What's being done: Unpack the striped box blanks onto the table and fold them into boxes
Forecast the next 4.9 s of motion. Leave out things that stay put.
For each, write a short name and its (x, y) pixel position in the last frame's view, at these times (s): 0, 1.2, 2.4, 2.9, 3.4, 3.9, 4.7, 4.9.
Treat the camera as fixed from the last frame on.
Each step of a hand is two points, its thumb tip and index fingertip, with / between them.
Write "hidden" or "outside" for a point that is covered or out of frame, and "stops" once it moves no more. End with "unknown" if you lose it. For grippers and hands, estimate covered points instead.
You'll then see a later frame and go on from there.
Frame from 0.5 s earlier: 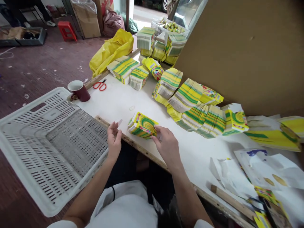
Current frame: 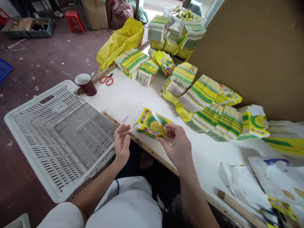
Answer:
white plastic basket: (62, 138) (72, 132) (66, 133) stops
yellow-green box blank: (154, 123) (165, 127) (134, 130) (120, 131) (118, 128) (121, 144) (128, 142) (129, 141)
left hand: (127, 135)/(125, 125) (105, 155)/(103, 154) (115, 153)/(106, 138) (105, 126)/(121, 122) (102, 126)/(118, 123) (123, 161)/(121, 125) (132, 151)/(132, 133) (129, 148)/(128, 133)
right hand: (160, 135)/(165, 126) (164, 144)/(176, 132) (141, 143)/(145, 131) (129, 144)/(130, 137) (128, 138)/(125, 132) (131, 146)/(124, 145) (128, 148)/(128, 130) (134, 144)/(129, 132)

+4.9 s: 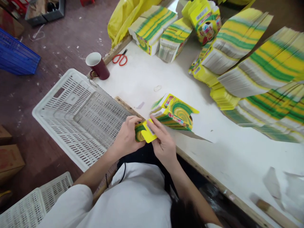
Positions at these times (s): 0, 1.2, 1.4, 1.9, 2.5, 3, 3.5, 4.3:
yellow-green box blank: (145, 132) (116, 110) stops
yellow-green box blank: (181, 111) (186, 113) (154, 130) (140, 125) (150, 135) (155, 139) (150, 134) (127, 125)
left hand: (144, 138)/(144, 122) (140, 136)/(134, 115) (154, 146)/(156, 119) (132, 134)/(145, 123) (148, 147)/(152, 122) (152, 146)/(158, 130) (147, 141)/(148, 125) (124, 129)/(119, 112)
right hand: (151, 135)/(145, 122) (186, 127)/(199, 116) (161, 141)/(172, 130) (151, 138)/(150, 129) (160, 146)/(177, 131) (157, 147)/(159, 116) (158, 143)/(151, 133) (188, 127)/(192, 115)

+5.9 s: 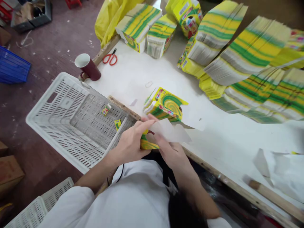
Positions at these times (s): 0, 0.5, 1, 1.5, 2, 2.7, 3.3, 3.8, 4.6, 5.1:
yellow-green box blank: (151, 139) (148, 128) (146, 129) (143, 129) (142, 127) (115, 114) stops
yellow-green box blank: (170, 104) (170, 104) (170, 104) (170, 104) (170, 104) (171, 103) (128, 124) (143, 133) (148, 133) (145, 126)
left hand: (151, 144)/(156, 123) (146, 135)/(145, 118) (147, 137)/(146, 122) (144, 138)/(142, 123) (135, 127)/(129, 116) (115, 121)/(113, 112) (116, 126)/(146, 112) (123, 143)/(129, 108) (151, 143)/(152, 121) (143, 135)/(143, 118)
right hand: (156, 135)/(151, 115) (156, 133)/(152, 116) (153, 138)/(144, 128) (148, 138)/(141, 132) (151, 137)/(147, 128) (178, 117)/(184, 107) (138, 148)/(141, 134) (161, 136)/(152, 135) (147, 142)/(152, 113) (152, 135)/(145, 122)

